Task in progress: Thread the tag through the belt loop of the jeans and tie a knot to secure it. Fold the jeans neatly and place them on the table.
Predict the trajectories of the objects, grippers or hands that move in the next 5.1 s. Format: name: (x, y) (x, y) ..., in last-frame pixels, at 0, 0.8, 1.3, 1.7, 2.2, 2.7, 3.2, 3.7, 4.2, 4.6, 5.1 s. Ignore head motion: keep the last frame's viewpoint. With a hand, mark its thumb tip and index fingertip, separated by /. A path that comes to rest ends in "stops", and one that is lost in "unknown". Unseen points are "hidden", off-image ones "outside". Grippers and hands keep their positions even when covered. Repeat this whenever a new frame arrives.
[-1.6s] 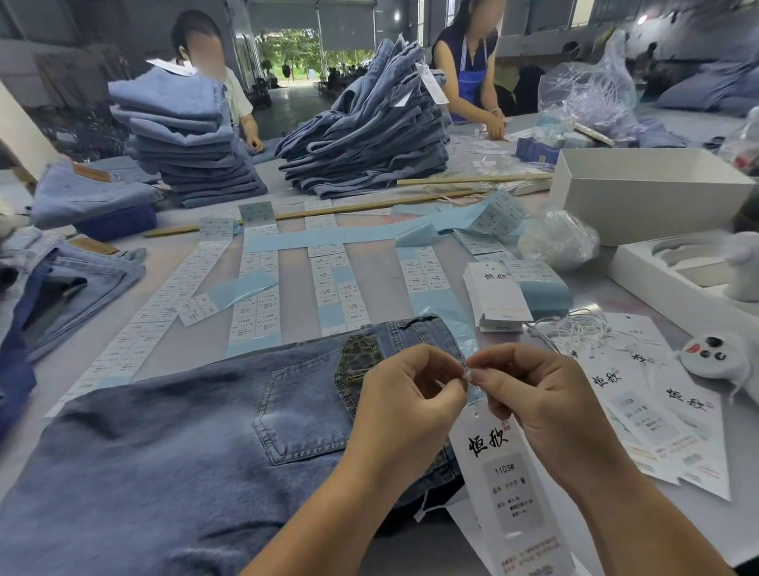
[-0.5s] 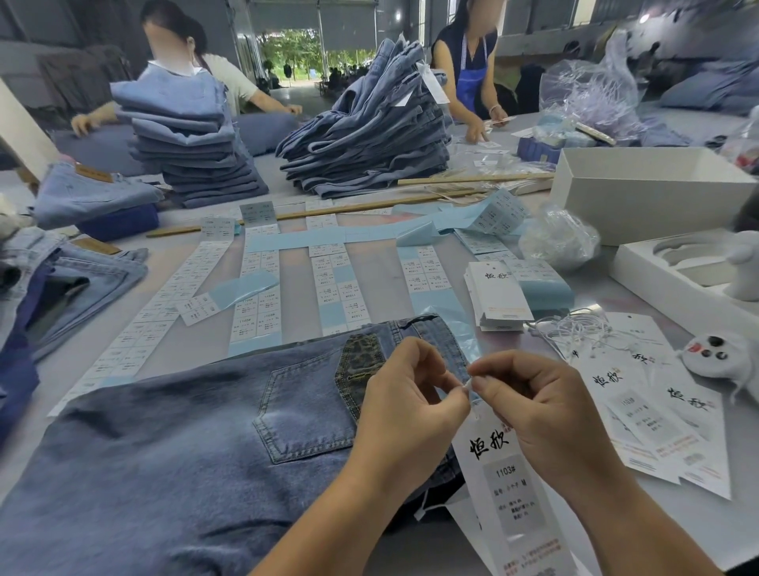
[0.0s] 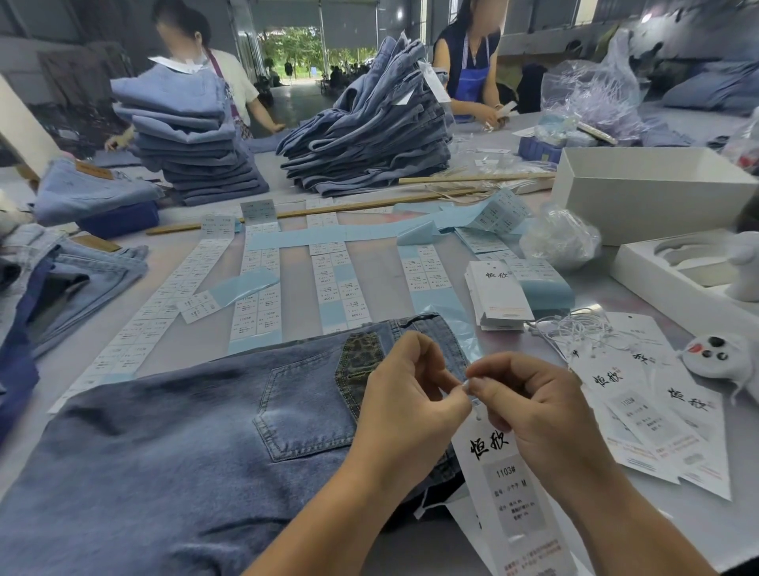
blue jeans with patterned pocket flap: hidden hidden outside outside outside outside outside outside outside (17, 362) (192, 383)
left hand: (470, 388)/(446, 377) (468, 402)/(448, 385) (372, 351)/(370, 356) (135, 359)/(134, 365) outside outside outside outside outside (138, 407)/(127, 453) (268, 510)/(253, 455)
right hand: (467, 379)/(464, 379) (464, 390)/(455, 394) (400, 373)/(392, 363) (143, 385)/(106, 371) outside outside outside outside outside (135, 273)/(150, 274) (267, 366)/(312, 333)

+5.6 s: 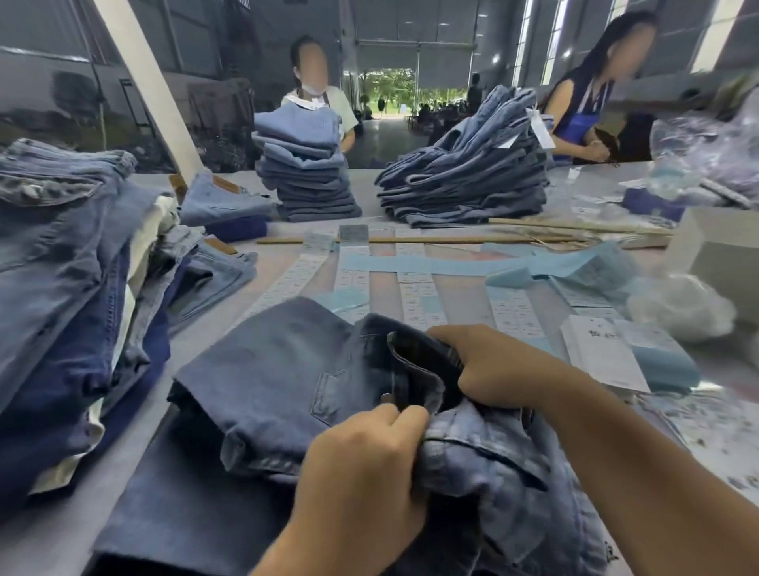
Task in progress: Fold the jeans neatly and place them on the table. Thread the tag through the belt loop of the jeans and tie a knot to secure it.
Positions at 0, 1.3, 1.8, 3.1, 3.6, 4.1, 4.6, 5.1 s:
blue jeans with patterned pocket flap: (356, 398) (317, 394) (316, 431) (308, 463) (288, 464) (287, 465) (286, 466) (281, 466)
left hand: (403, 496)/(420, 453) (91, 392)/(76, 387) (105, 460)/(77, 441) (422, 442)/(427, 437) (355, 419)/(389, 410) (456, 441)/(430, 441) (397, 447)/(385, 449) (397, 433)/(387, 456)
right hand: (451, 380)/(419, 362) (306, 454)/(289, 430) (287, 498)/(267, 483) (459, 447)/(436, 443) (446, 477)/(443, 414) (444, 447)/(442, 401) (443, 454)/(440, 403) (448, 456)/(443, 413)

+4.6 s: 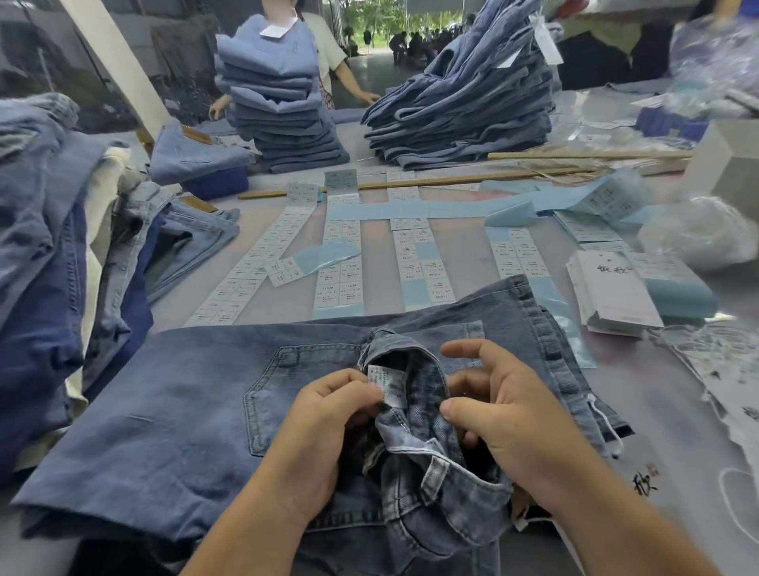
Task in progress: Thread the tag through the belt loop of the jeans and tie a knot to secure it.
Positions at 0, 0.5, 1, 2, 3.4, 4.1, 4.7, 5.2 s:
blue jeans with patterned pocket flap: (273, 428) (270, 428) (271, 428) (273, 428) (279, 424) (297, 407) stops
white sticker strip: (251, 267) (251, 267) (251, 267) (251, 267) (251, 267) (251, 267) (244, 275) (278, 260)
left hand: (389, 402)/(375, 406) (388, 388)/(379, 412) (400, 407)/(408, 384) (406, 415)/(411, 399) (390, 394)/(388, 417) (289, 292)/(286, 306) (257, 323)/(245, 318) (250, 321)/(238, 312)
right hand: (441, 405)/(435, 353) (445, 407)/(438, 363) (401, 394)/(418, 368) (412, 396)/(420, 367) (417, 396)/(414, 374) (266, 200)/(261, 192) (272, 313)/(264, 312) (286, 305)/(280, 300)

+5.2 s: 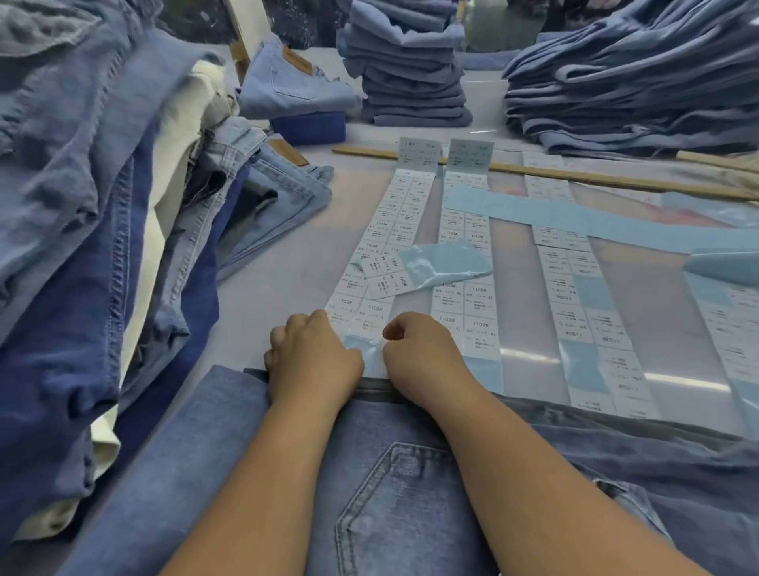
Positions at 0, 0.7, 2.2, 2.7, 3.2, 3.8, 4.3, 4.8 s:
long blue-backed sticker strip: (670, 235) (670, 235) (670, 235) (670, 235) (670, 235) outside outside (521, 249)
partly used white sticker strip: (575, 283) (575, 283) (575, 277) (574, 282) (584, 258) stops
left hand: (340, 345)/(324, 324) (365, 334)/(358, 321) (588, 391)/(577, 357) (617, 382)/(606, 349) outside outside outside (617, 215)/(612, 206)
right hand: (395, 342)/(384, 325) (387, 340)/(397, 325) (596, 393)/(572, 364) (697, 409)/(684, 386) outside outside outside (670, 294)/(660, 290)

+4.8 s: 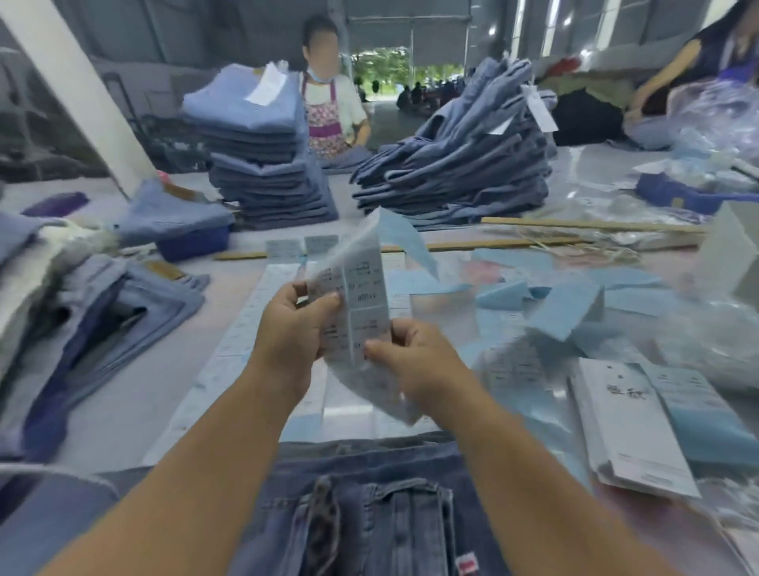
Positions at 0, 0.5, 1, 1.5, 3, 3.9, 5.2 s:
long blue-backed sticker strip: (362, 315) (352, 383) (370, 389) (408, 420) (304, 374) (276, 385) (294, 404)
left hand: (334, 294)/(330, 289) (327, 404)/(329, 387) (322, 405)/(325, 394) (371, 448)/(355, 431) (251, 392)/(252, 354) (230, 393)/(245, 374) (272, 418)/(276, 376)
right hand: (365, 341)/(351, 341) (345, 371)/(350, 377) (380, 395)/(379, 366) (422, 410)/(447, 333) (237, 345)/(246, 332) (246, 385)/(243, 381) (277, 399)/(271, 371)

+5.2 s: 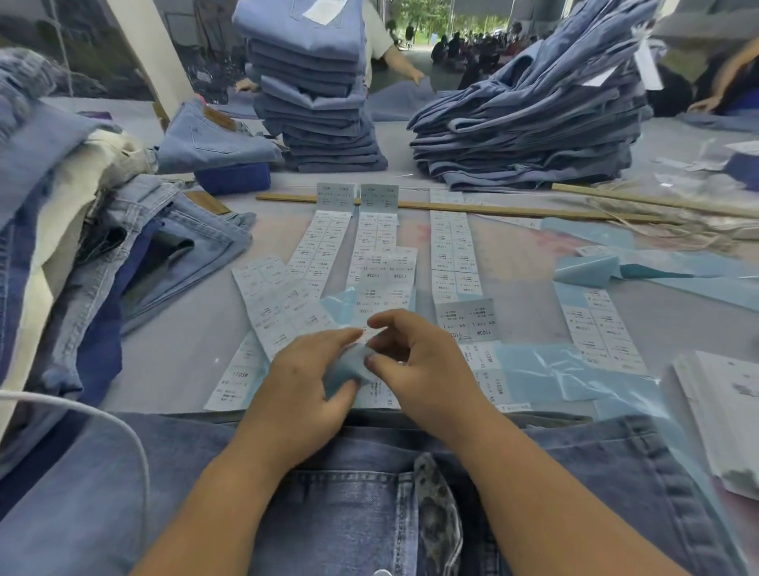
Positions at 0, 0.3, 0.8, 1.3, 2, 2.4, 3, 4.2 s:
long blue-backed sticker strip: (356, 362) (362, 357) (355, 361) (362, 359) (361, 351) (360, 350) (362, 356) (416, 409)
left hand: (359, 378)/(368, 332) (311, 351)/(328, 340) (312, 325)/(310, 331) (303, 351)/(324, 337) (364, 357)/(348, 358) (361, 357)/(357, 367) (325, 345)/(328, 367) (578, 408)/(583, 446)
right hand: (368, 357)/(363, 326) (418, 371)/(408, 335) (382, 343)/(384, 346) (388, 344)/(377, 354) (378, 344)/(376, 367) (376, 355)/(368, 374) (383, 346)/(384, 367) (638, 497)/(661, 462)

